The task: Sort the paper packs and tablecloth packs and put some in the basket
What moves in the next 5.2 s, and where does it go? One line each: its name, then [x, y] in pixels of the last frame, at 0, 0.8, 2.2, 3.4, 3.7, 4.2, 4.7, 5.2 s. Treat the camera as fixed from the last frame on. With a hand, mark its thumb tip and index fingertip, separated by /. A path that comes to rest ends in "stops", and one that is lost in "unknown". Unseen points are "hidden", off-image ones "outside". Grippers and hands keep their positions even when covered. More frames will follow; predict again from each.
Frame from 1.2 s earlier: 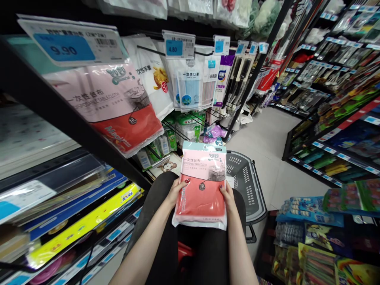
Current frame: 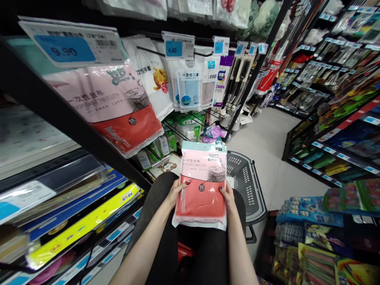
pink and red disposable tablecloth pack: [201, 185] [200, 182] [198, 178] [213, 176] [204, 180] [203, 180] [203, 180] [203, 183]
left hand: [189, 183]/[191, 181] [188, 179]/[190, 178] [186, 179]/[187, 181] [173, 175]/[190, 175] [190, 183]/[191, 178] [193, 186]/[194, 178] stops
right hand: [220, 186]/[218, 179] [220, 186]/[218, 178] [216, 185]/[221, 178] [233, 192]/[232, 178] [223, 193]/[220, 178] [220, 188]/[219, 183] stops

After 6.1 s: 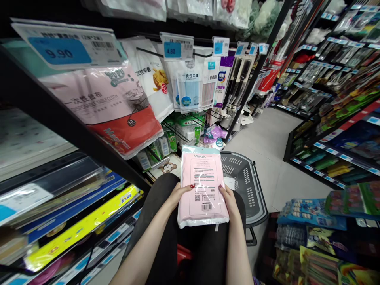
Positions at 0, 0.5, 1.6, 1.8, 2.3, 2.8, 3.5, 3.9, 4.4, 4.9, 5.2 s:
pink and red disposable tablecloth pack: [202, 186] [202, 187] [202, 187] [202, 187] [203, 184] [203, 183] [203, 184] [204, 184] [203, 184] [241, 174] [285, 181]
left hand: [194, 186]/[195, 179] [194, 185]/[196, 181] [194, 185]/[196, 181] [194, 185]/[196, 181] [193, 188]/[194, 178] [192, 190]/[192, 176] [193, 189]/[193, 176] [193, 189]/[193, 177] [193, 189]/[195, 179] [189, 182]/[188, 171] [188, 182]/[184, 169]
right hand: [220, 187]/[216, 184] [220, 186]/[215, 184] [220, 185]/[215, 184] [220, 186]/[215, 184] [220, 190]/[218, 184] [221, 192]/[219, 182] [221, 192]/[219, 184] [220, 191]/[219, 182] [221, 191]/[218, 183] [253, 190]/[253, 184] [281, 199]/[288, 194]

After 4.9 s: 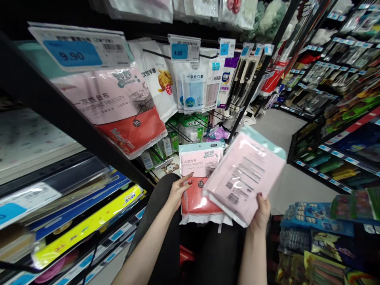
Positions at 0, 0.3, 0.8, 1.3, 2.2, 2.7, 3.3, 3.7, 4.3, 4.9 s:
pink and red disposable tablecloth pack: [245, 177] [291, 184] hidden hidden hidden hidden hidden hidden hidden hidden
pink and red disposable tablecloth pack: [200, 183] [204, 186] [203, 190] [204, 186] [201, 190] [203, 188] [204, 190] stops
left hand: [192, 183]/[192, 172] [192, 183]/[188, 169] [188, 184]/[188, 179] [191, 183]/[192, 180] [187, 183]/[187, 181] [189, 186]/[191, 178] [196, 190]/[198, 179] [197, 190]/[198, 182] [196, 190]/[197, 184] [194, 183]/[197, 182]
right hand: [258, 193]/[258, 186] [286, 203]/[294, 198] [221, 194]/[221, 183] [220, 202]/[221, 201] [204, 202]/[206, 195] [215, 198]/[215, 188] [219, 196]/[218, 191] [219, 197]/[218, 189] [217, 197]/[216, 191] [221, 195]/[219, 189]

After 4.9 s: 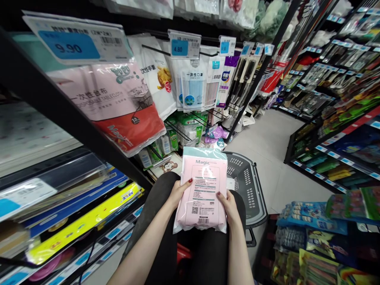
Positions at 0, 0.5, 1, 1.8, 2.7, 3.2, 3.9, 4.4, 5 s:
pink and red disposable tablecloth pack: [202, 189] [203, 189] [209, 184] [208, 179] stops
left hand: [193, 181]/[195, 180] [193, 181]/[196, 181] [193, 186]/[195, 186] [197, 192]/[198, 186] stops

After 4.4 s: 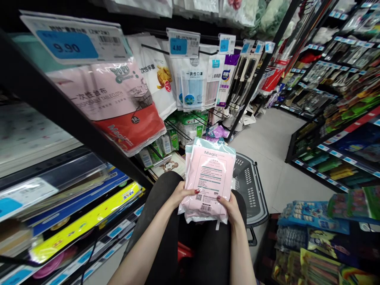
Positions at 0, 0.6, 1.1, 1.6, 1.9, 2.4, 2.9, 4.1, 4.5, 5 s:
left hand: [198, 192]/[200, 185] [198, 192]/[200, 185] [198, 193]/[200, 185] [198, 192]/[201, 185] [199, 192]/[201, 185] [193, 186]/[195, 177] stops

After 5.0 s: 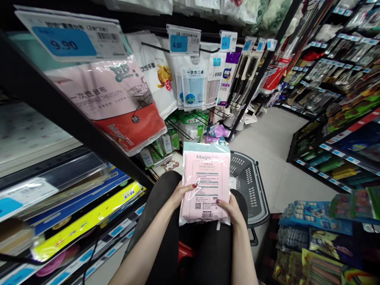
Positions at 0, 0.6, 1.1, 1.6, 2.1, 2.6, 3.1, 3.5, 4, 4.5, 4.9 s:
pink and red disposable tablecloth pack: [205, 182] [205, 182] [205, 182] [205, 182] [206, 182] [241, 180] [206, 190] stops
left hand: [195, 186]/[197, 174] [195, 186]/[197, 174] [196, 186]/[197, 175] [196, 186]/[197, 175] [196, 186]/[197, 175] [190, 179]/[201, 181] [196, 186]/[196, 184] [194, 184]/[195, 184] [197, 183]/[198, 181] stops
right hand: [218, 200]/[218, 189] [218, 200]/[218, 189] [218, 200]/[218, 189] [218, 200]/[218, 189] [217, 200]/[217, 189] [236, 210]/[241, 197] [215, 191]/[219, 186] [220, 190]/[218, 187] stops

